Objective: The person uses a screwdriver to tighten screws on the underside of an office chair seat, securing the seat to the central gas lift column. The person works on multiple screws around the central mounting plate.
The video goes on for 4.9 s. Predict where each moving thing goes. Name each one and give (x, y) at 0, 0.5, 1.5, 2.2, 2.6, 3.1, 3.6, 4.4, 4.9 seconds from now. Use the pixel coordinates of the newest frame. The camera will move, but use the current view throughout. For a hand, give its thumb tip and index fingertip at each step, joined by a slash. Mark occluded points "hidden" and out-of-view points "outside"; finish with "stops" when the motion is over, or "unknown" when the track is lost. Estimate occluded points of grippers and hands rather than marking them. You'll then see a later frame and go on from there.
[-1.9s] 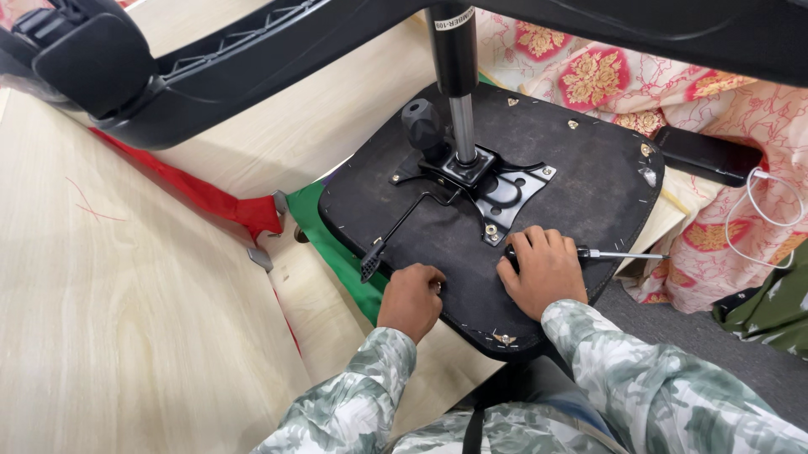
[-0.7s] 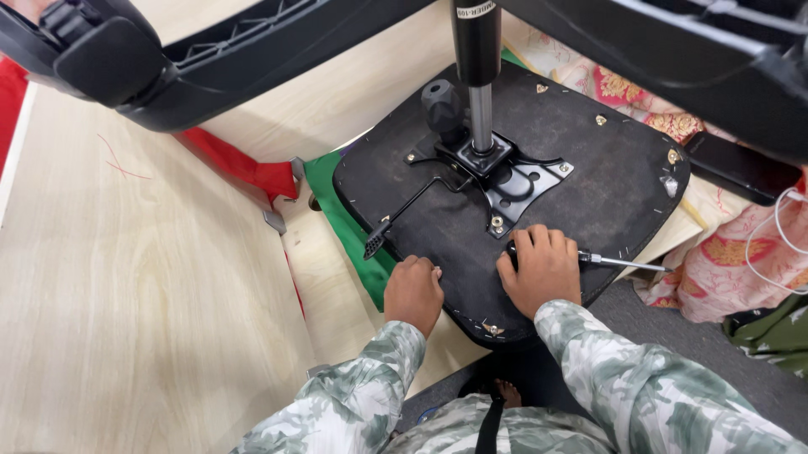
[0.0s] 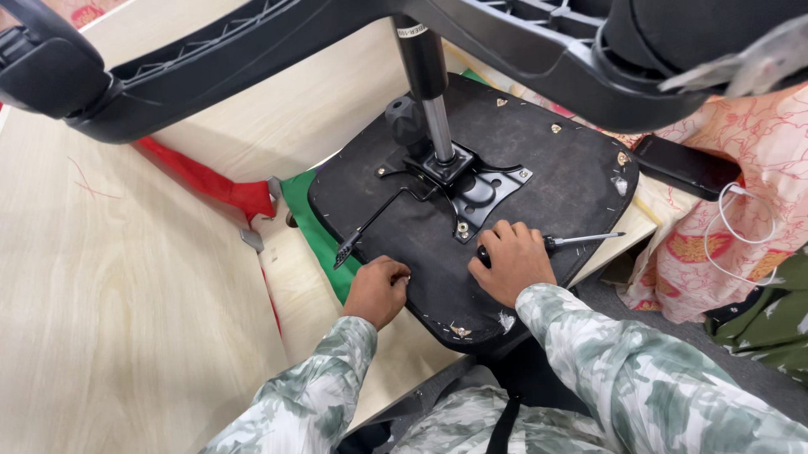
black-handled screwdriver: (550, 242) (549, 241) (405, 228) (386, 234) (399, 241) (388, 222) (382, 245) stops
left hand: (403, 277)/(408, 272) (405, 273)/(408, 258) (415, 283)/(408, 276) (414, 282)/(411, 276) (413, 287)/(413, 275) (415, 285)/(412, 276) (410, 286)/(412, 276) (413, 286)/(411, 280) (416, 291)/(412, 282)
right hand: (475, 260)/(485, 245) (476, 259)/(485, 242) (395, 187)/(399, 183) (380, 186)/(365, 208) (384, 215)/(402, 221) (351, 180)/(367, 209) (349, 218)/(376, 217) (353, 203)/(343, 224) (345, 212)/(337, 222)

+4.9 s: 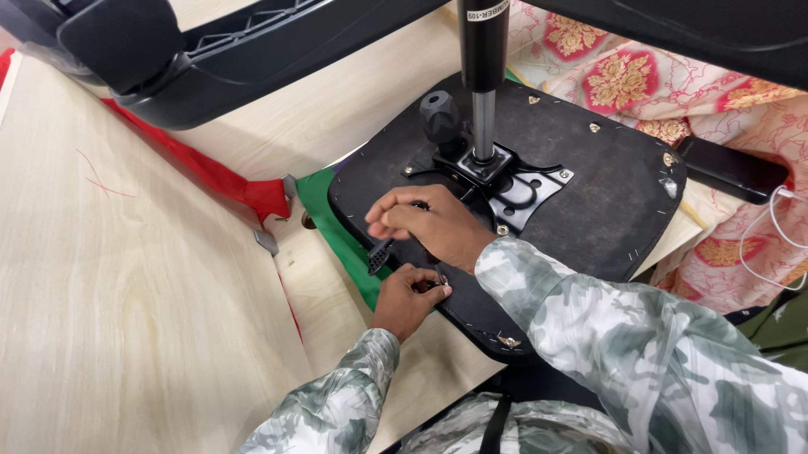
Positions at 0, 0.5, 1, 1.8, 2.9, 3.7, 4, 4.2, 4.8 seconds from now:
black-handled screwdriver: (428, 253) (424, 246) (422, 246) (439, 240) (418, 245) (427, 250) (398, 228) (381, 227) (433, 229)
left hand: (447, 293)/(440, 284) (443, 291)/(441, 280) (444, 288)/(439, 279) (443, 285)/(442, 276) (442, 290)/(441, 283) (443, 285)/(437, 282) (443, 286)/(435, 277) (450, 281)/(430, 263) (441, 286)/(437, 283)
right hand: (388, 212)/(378, 224) (401, 199)/(396, 226) (386, 206)/(378, 215) (407, 193)/(422, 209) (379, 217)/(399, 220) (399, 220)/(421, 216) (354, 222)/(370, 244) (347, 218)/(370, 237) (397, 199)/(415, 205)

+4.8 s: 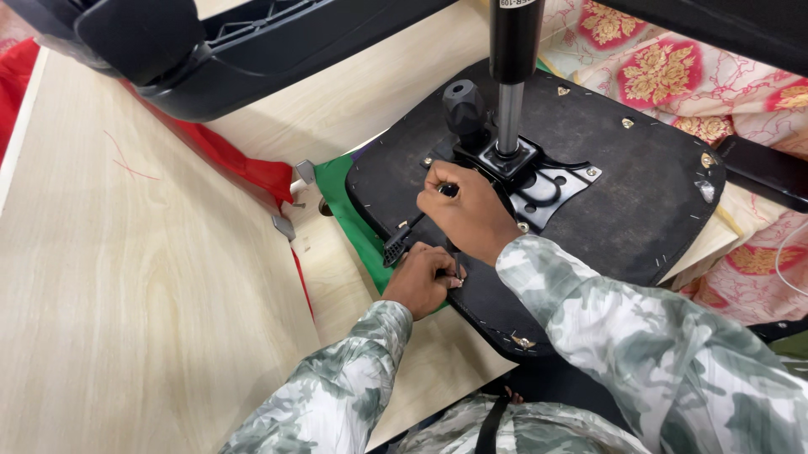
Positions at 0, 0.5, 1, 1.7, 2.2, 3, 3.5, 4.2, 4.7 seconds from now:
black-handled screwdriver: (452, 227) (414, 225) (453, 234) (433, 229) (427, 216) (439, 217) (442, 235) (426, 219) (433, 211)
left hand: (456, 283)/(451, 281) (453, 279)/(449, 271) (455, 280)/(449, 279) (453, 281)/(446, 279) (444, 279)/(449, 266) (450, 281)/(462, 263) (459, 280)/(448, 278) (444, 275)/(444, 273) (454, 278)/(439, 263)
right hand: (417, 194)/(434, 201) (398, 185)/(394, 208) (416, 197)/(426, 215) (390, 218)/(412, 224) (394, 196)/(410, 229) (407, 209)/(423, 236) (409, 219)/(440, 215) (395, 209)/(406, 230) (396, 203)/(411, 224)

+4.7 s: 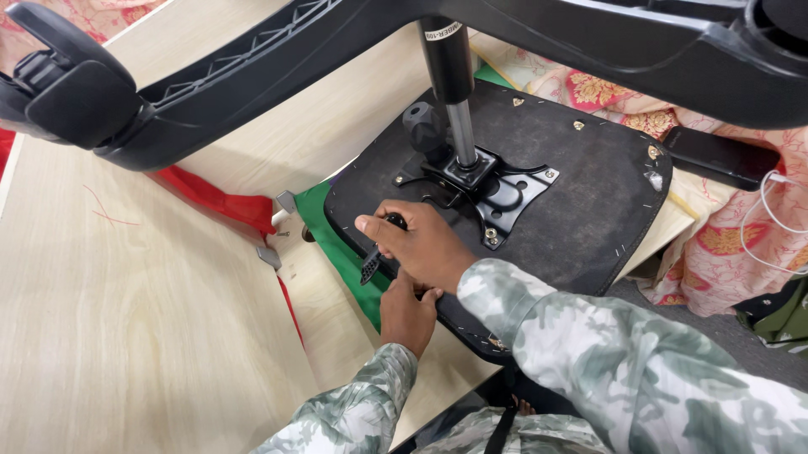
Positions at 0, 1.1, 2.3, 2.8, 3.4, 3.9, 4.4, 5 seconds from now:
black-handled screwdriver: (400, 230) (407, 236) (410, 234) (413, 228) (406, 247) (397, 225) (409, 220) (396, 243)
right hand: (364, 226)/(382, 244) (374, 213)/(379, 233) (379, 225)/(390, 237) (373, 214)/(393, 239) (371, 236)/(389, 240) (385, 184)/(389, 218) (373, 211)/(386, 222) (370, 226)/(380, 247)

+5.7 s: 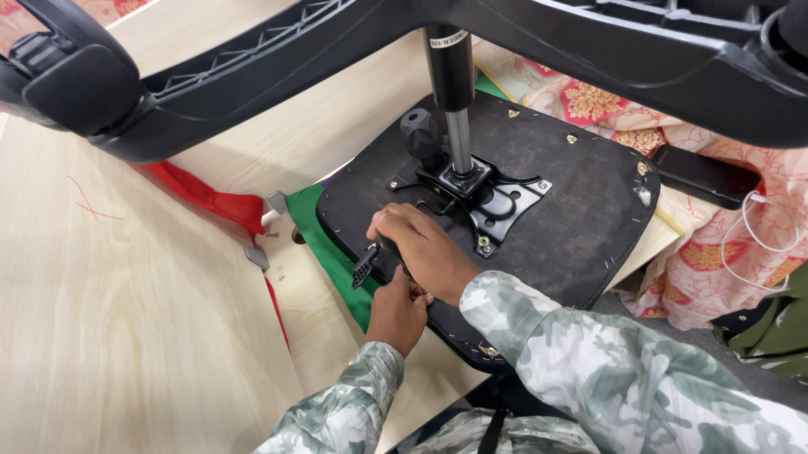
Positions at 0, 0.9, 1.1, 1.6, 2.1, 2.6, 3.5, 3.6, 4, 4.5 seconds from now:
black-handled screwdriver: (391, 252) (385, 255) (401, 262) (438, 215) (552, 253) (558, 250) (564, 253) (565, 255) (505, 215) (513, 197)
left hand: (429, 294)/(417, 281) (430, 292)/(426, 285) (428, 292)/(426, 287) (436, 306)/(431, 292) (433, 294)/(427, 297) (442, 292)/(442, 285) (482, 263)/(480, 262) (487, 260)/(489, 258) (484, 256)/(481, 247) (479, 269)/(483, 258)
right hand: (377, 214)/(372, 238) (364, 218)/(371, 244) (361, 245)/(388, 252) (401, 184)/(412, 212) (483, 276)/(491, 262) (485, 272)/(495, 264) (490, 280)/(498, 264) (491, 280)/(498, 263) (498, 220)/(502, 203) (483, 162)/(485, 174)

